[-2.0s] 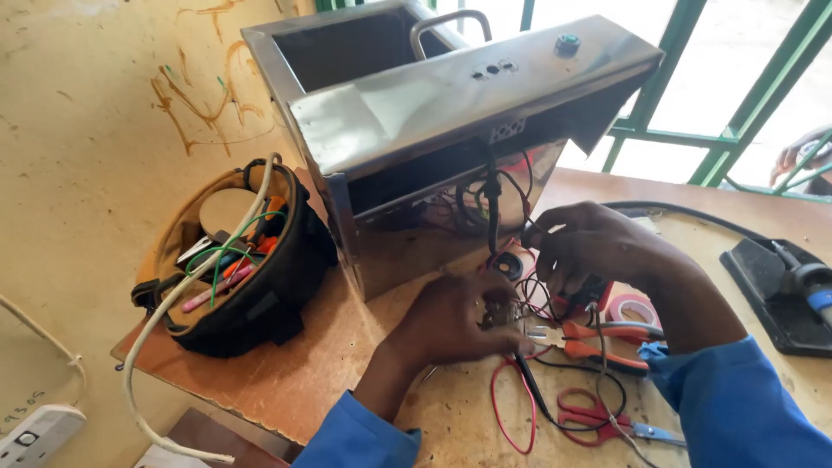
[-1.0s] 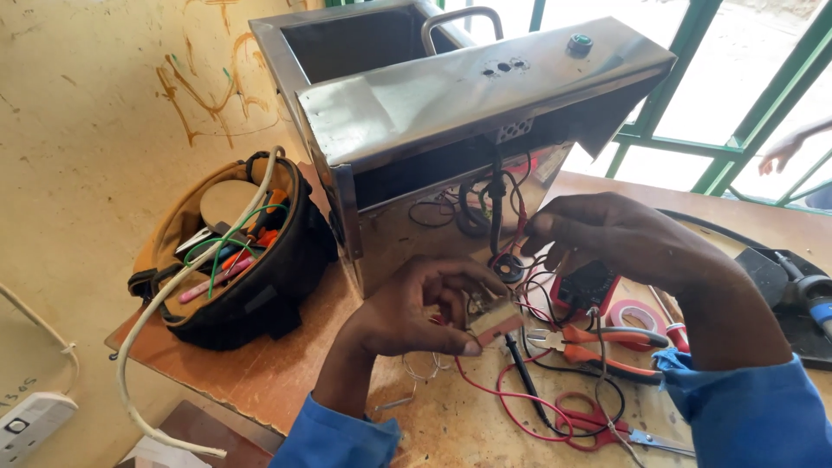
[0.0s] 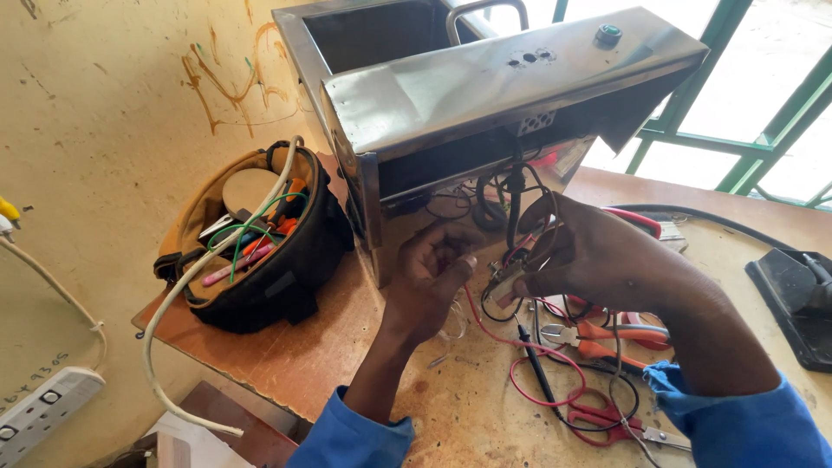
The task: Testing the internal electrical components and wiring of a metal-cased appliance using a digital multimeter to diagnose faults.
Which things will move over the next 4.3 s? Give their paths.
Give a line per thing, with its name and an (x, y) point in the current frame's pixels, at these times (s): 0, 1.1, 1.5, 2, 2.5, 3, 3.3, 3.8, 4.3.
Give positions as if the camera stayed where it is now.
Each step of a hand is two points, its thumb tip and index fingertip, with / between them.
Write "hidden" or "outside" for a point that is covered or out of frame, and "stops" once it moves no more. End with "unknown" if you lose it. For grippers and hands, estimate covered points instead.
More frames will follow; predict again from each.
small metal thermostat: (508, 282) (534, 189) (507, 179) (507, 196) (484, 273) (489, 290) stops
orange-handled cutting pliers: (605, 342) (605, 342) (605, 342) (605, 342) (605, 342) (605, 342) (660, 366) (748, 308) (690, 270)
red and white screwdriver: (722, 339) (722, 339) (722, 339) (722, 339) (722, 339) (722, 339) (722, 339) (722, 339) (759, 381)
left hand: (472, 259)/(480, 244) (524, 268)/(527, 252) (500, 184)/(502, 154) (494, 202)/(498, 167) (472, 283)/(476, 255) (516, 339)/(505, 330) (637, 375)/(632, 334) (643, 354)/(626, 334) (700, 257)/(713, 255)
right hand: (520, 293)/(516, 236) (548, 219)/(557, 163) (511, 205)/(550, 174) (598, 235)/(580, 191) (657, 206)/(655, 232) (656, 309)/(660, 311) (638, 343)/(622, 327) (785, 311)/(802, 320) (711, 293)/(675, 298)

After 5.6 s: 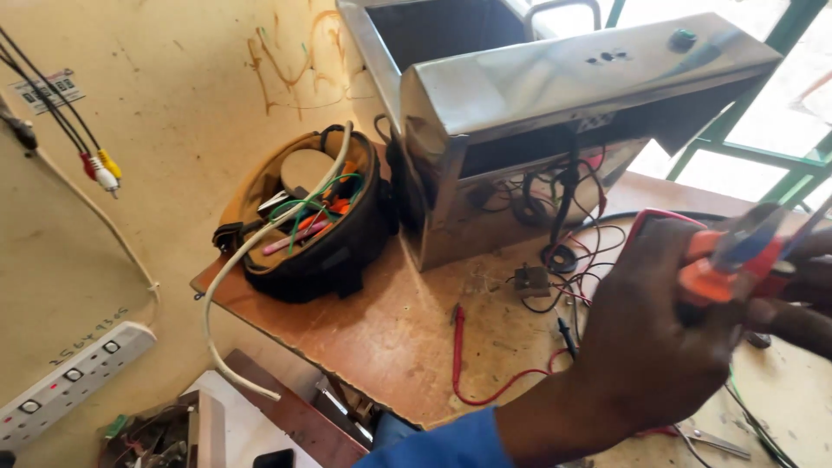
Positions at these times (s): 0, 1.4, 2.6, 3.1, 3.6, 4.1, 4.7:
orange-handled cutting pliers: (722, 266) (328, 152) (322, 186) stops
red-handled scissors: (682, 433) (682, 433) (679, 370) (639, 277) (629, 310) (627, 313) (621, 307)
red and white screwdriver: (772, 276) hidden (295, 211) stops
loose grey wire: (693, 434) (693, 434) (748, 429) (741, 425) (729, 425) (718, 392) (716, 370)
left hand: (744, 292)/(725, 258) (353, 148)/(325, 120) (675, 326)/(663, 315) (661, 298)/(656, 323) (644, 328)/(633, 339) (638, 333)/(622, 349) (601, 317)/(600, 323)
right hand: (724, 310)/(728, 249) (349, 249)/(344, 221) (660, 350)/(683, 353) (680, 338)/(661, 329) (650, 364)/(640, 355) (748, 317)/(739, 320) (631, 338)/(625, 325)

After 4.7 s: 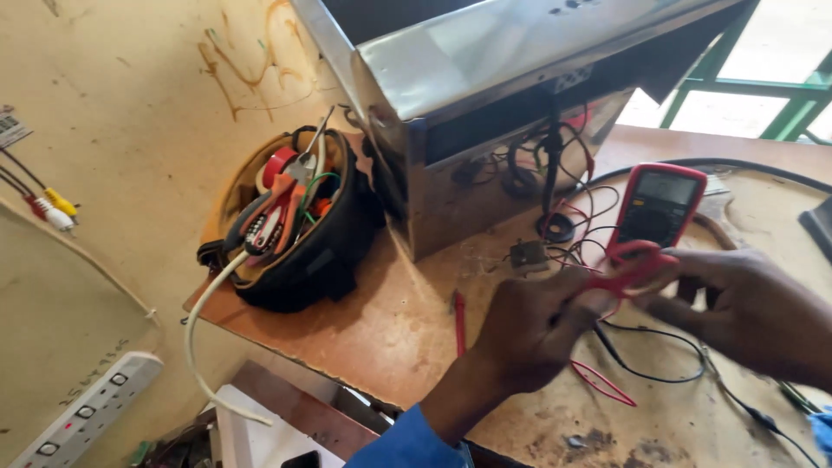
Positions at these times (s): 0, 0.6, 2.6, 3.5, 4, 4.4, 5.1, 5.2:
red-handled scissors: (621, 279) (339, 174) (340, 182) stops
red multimeter probe: (459, 324) hidden hidden (554, 262) (555, 308) (557, 308) (494, 222) (491, 204)
black multimeter probe: (606, 341) (606, 341) (741, 200) (636, 262) (616, 286) (616, 284) (621, 267) (611, 265)
red digital multimeter: (657, 212) (657, 212) (680, 224) stops
left hand: (600, 295)/(601, 301) (325, 191)/(318, 178) unknown
right hand: (638, 307)/(630, 294) (402, 330)/(387, 303) (691, 220)/(690, 214) (621, 277)/(607, 294) (596, 267)/(607, 298) (595, 259)/(615, 304) (614, 258)/(594, 247) (602, 263)/(593, 242)

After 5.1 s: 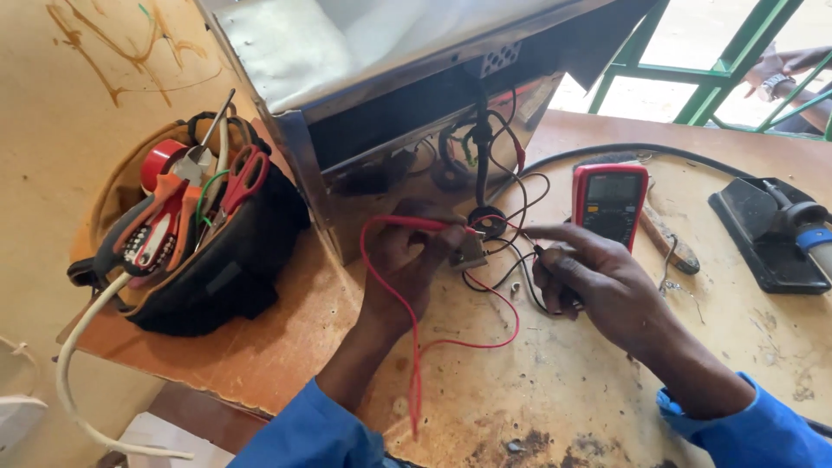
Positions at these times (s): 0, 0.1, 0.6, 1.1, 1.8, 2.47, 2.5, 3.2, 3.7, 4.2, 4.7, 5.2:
small metal thermostat: (468, 251) (465, 250) (463, 253) (461, 254) (465, 259) (465, 259) (466, 258) (469, 261) (472, 261) (489, 270) stops
red multimeter probe: (422, 225) (419, 205) (437, 199) (438, 201) (442, 207) (443, 208) (444, 208) (454, 213) (453, 213) (451, 211) (443, 216) (442, 214)
black multimeter probe: (553, 270) (543, 269) (575, 278) (531, 284) (538, 285) (539, 283) (539, 283) (541, 285) (546, 280) (578, 265) stops
left hand: (459, 231)/(461, 225) (458, 224)/(458, 218) (472, 220)/(466, 210) (471, 220)/(465, 212) (472, 227)/(467, 221) (472, 225)/(467, 223) (473, 225)/(467, 223) (478, 231)/(474, 231) (480, 233)/(477, 233) (491, 236)/(491, 224) stops
right hand: (546, 258)/(527, 247) (534, 265)/(526, 241) (533, 270)/(517, 253) (486, 278)/(494, 274) (490, 273)/(500, 273) (491, 271)/(498, 273) (491, 271)/(498, 272) (495, 270)/(499, 270) (499, 270)/(502, 265) (531, 265)/(534, 260) stops

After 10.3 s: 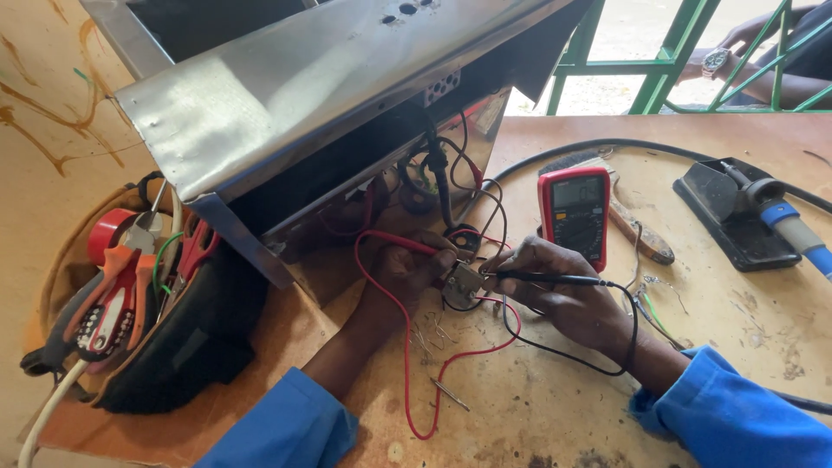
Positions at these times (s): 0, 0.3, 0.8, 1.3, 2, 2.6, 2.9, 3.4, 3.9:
black multimeter probe: (549, 278) (548, 279) (552, 280) (550, 283) (624, 245) (631, 226) (633, 236) (498, 340) (499, 337)
right hand: (510, 284)/(511, 277) (504, 286)/(504, 279) (504, 289)/(509, 284) (502, 291)/(506, 286) (557, 232)/(554, 218) (565, 216)/(616, 160) (580, 210)/(606, 173) (452, 308)/(476, 296) (458, 296)/(467, 295)

